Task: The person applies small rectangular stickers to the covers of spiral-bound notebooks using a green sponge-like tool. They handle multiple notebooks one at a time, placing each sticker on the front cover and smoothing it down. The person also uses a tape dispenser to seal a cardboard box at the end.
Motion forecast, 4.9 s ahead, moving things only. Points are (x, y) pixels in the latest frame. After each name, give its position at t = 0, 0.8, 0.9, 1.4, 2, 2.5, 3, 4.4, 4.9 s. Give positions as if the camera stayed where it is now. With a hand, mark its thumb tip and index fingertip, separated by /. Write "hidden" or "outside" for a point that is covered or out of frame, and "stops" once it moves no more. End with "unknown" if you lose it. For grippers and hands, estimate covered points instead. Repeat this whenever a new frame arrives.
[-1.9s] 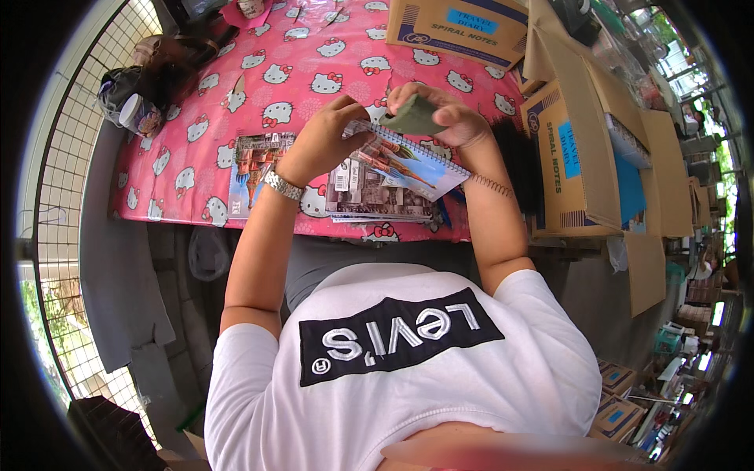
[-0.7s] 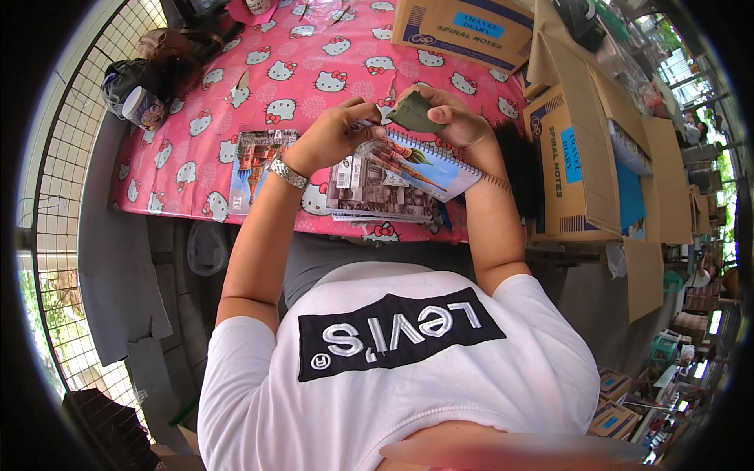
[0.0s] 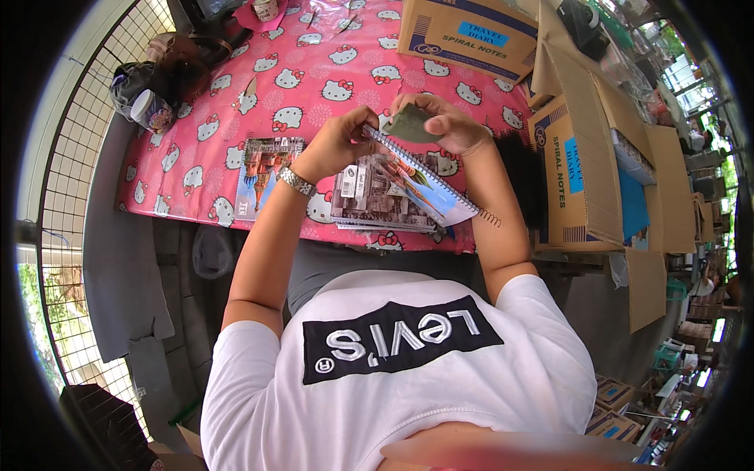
spiral notebook with cathedral cover: (422, 180) (402, 131) (404, 133) (410, 126) (277, 154) (270, 178) stops
spiral notebook with cathedral cover: (377, 194) (377, 194) (377, 194) (377, 194) (377, 194) (377, 194) (402, 180) (408, 141) (399, 148)
green sponge-like pad: (412, 125) (445, 144) stops
blue-handled pliers: (454, 212) (460, 202) (464, 183) (378, 168) (457, 186) (455, 213) stops
left hand: (378, 150)/(375, 131) (368, 128)/(354, 135) (372, 130)/(356, 125) (358, 140)/(358, 129) (238, 184)/(237, 175) (240, 206)/(230, 200) (380, 218)/(385, 202) (418, 184)/(416, 167) (419, 187)/(417, 171)
right hand: (412, 135)/(391, 121) (454, 204)/(468, 188) (449, 191)/(464, 171) (380, 177)/(385, 144) (450, 192)/(458, 176) (470, 163)/(480, 162) (480, 154)/(487, 137) (448, 196)/(443, 174) (446, 204)/(439, 182)

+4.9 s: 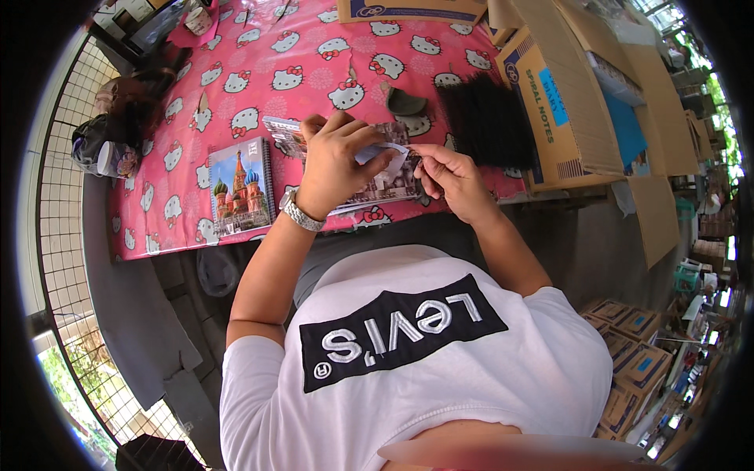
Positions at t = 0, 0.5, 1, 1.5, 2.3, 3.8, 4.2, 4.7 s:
spiral notebook with cathedral cover: (309, 138) (299, 143) (296, 127) (357, 103) (453, 127) (483, 198) (472, 196) (474, 191)
green sponge-like pad: (406, 104) (406, 104) (406, 104) (394, 100) (414, 162) (378, 124) (376, 123) (390, 125)
left hand: (386, 156)/(380, 141) (387, 153)/(402, 134) (391, 139)/(402, 121) (370, 156)/(358, 139) (390, 178)/(383, 151) (363, 143)/(358, 113) (348, 146)/(354, 124) (350, 135)/(350, 123)
right hand: (420, 167)/(407, 146) (421, 148)/(421, 129) (418, 137)/(420, 121) (382, 106)/(407, 99) (436, 167)/(410, 151) (400, 128)/(376, 114) (384, 130)/(363, 117) (398, 135)/(377, 120)

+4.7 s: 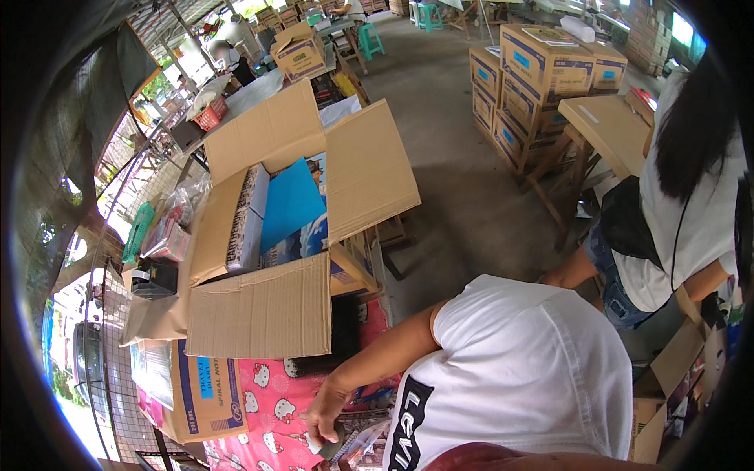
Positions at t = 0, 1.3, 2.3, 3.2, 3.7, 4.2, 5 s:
spiral notebook with cathedral cover: (363, 443) (371, 451) (370, 444) (358, 443) (363, 443) (367, 441) (343, 456)
green sponge-like pad: (331, 440) (344, 456) (328, 461) (321, 464) outside (343, 470) (312, 410)
left hand: (342, 458)/(333, 459) (356, 466)/(343, 469) (352, 468)/(340, 466) outside/(334, 470) (361, 465)/(344, 469) (365, 466)/outside outside
right hand: (338, 442)/(329, 450) (347, 451)/(339, 458) (330, 450)/(327, 461) (317, 445)/(314, 461) (339, 454)/(336, 470) (346, 461)/(342, 468) (350, 396)/(329, 386)

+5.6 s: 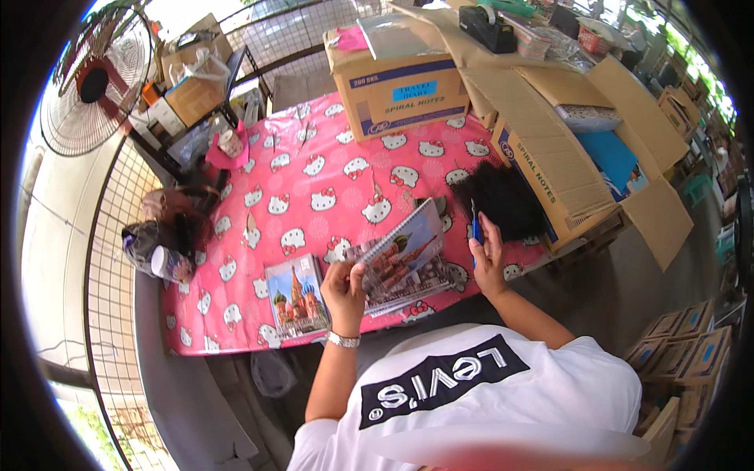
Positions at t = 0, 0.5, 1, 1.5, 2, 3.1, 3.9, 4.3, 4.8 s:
spiral notebook with cathedral cover: (403, 248) (408, 248) (405, 244) (409, 247) (406, 247) (301, 296) stops
spiral notebook with cathedral cover: (412, 284) (412, 284) (412, 284) (412, 284) (412, 284) (412, 284) (394, 268) (361, 257) (355, 253)
blue-handled pliers: (477, 227) (402, 284) (400, 289) (395, 297) (396, 296) (449, 267) stops
left hand: (360, 264)/(355, 258) (372, 268)/(363, 260) (371, 269)/(368, 272) (372, 274)/(366, 270) (368, 281)/(364, 274) (291, 297)/(275, 284) (419, 304)/(420, 290) (403, 247)/(404, 230) (415, 257)/(415, 244)
right hand: (469, 241)/(477, 217) (411, 303)/(402, 266) (411, 304)/(399, 271) (408, 311)/(395, 277) (410, 312)/(394, 289) (489, 195)/(497, 186) (466, 213)/(459, 205) (451, 256)/(446, 226) (447, 240)/(435, 231)

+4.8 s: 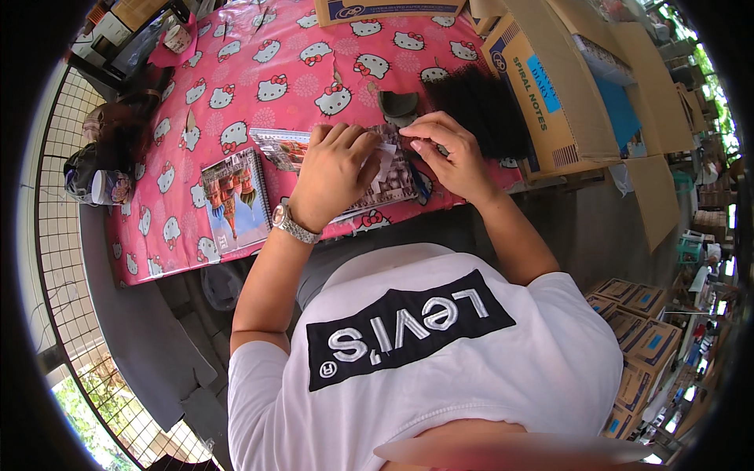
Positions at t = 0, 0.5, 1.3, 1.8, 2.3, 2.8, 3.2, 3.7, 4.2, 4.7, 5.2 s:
spiral notebook with cathedral cover: (295, 150) (298, 154) (314, 142) (315, 145) (342, 159) (347, 171) (343, 178) (343, 183) (344, 185) (341, 176) (352, 178)
green sponge-like pad: (398, 105) (398, 105) (398, 105) (392, 101) (423, 142) (403, 160) (393, 155) (377, 147) (372, 141) (333, 131) (336, 129)
left hand: (373, 159)/(376, 142) (380, 166)/(379, 151) (375, 166)/(391, 147) (360, 172)/(382, 154) (374, 179)/(363, 158) (377, 185)/(369, 157) (351, 174)/(340, 146) (355, 174)/(344, 149) (347, 172)/(335, 143) (306, 156)/(299, 137) (313, 156)/(306, 137)
right hand: (416, 143)/(404, 129) (415, 156)/(401, 146) (413, 171)/(407, 145) (393, 99)/(393, 86) (446, 144)/(396, 132) (424, 172)/(393, 158) (417, 167)/(375, 152) (398, 157)/(362, 140) (388, 150)/(349, 135) (356, 139)/(321, 127) (353, 138)/(315, 128)

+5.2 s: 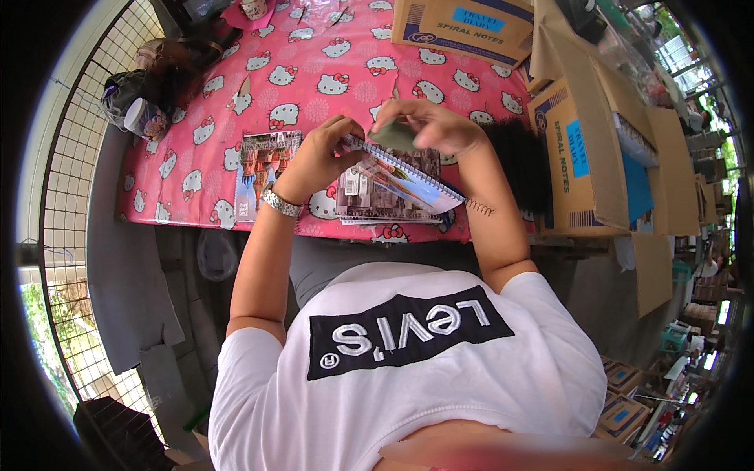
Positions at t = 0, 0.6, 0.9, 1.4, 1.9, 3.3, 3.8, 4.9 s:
spiral notebook with cathedral cover: (406, 180) (408, 148) (399, 147) (407, 142) (354, 141) (276, 171) stops
spiral notebook with cathedral cover: (377, 198) (377, 198) (377, 198) (377, 198) (377, 198) (413, 171) (396, 145) (388, 143)
green sponge-like pad: (394, 137) (438, 123) stops
blue-handled pliers: (450, 213) (450, 213) (449, 203) (384, 190) (422, 170) (467, 194) stops
left hand: (362, 154)/(361, 135) (358, 137)/(358, 126) (352, 145)/(348, 144) (352, 159)/(350, 146) (289, 160)/(288, 153) (382, 226)/(397, 211) (416, 170)/(415, 152) (417, 178)/(434, 165)
right hand: (408, 148)/(374, 130) (437, 142)/(439, 124) (445, 211)/(452, 186) (378, 203)/(379, 161) (414, 182)/(420, 156) (480, 183)/(475, 162) (452, 172)/(448, 157) (450, 185)/(455, 171)

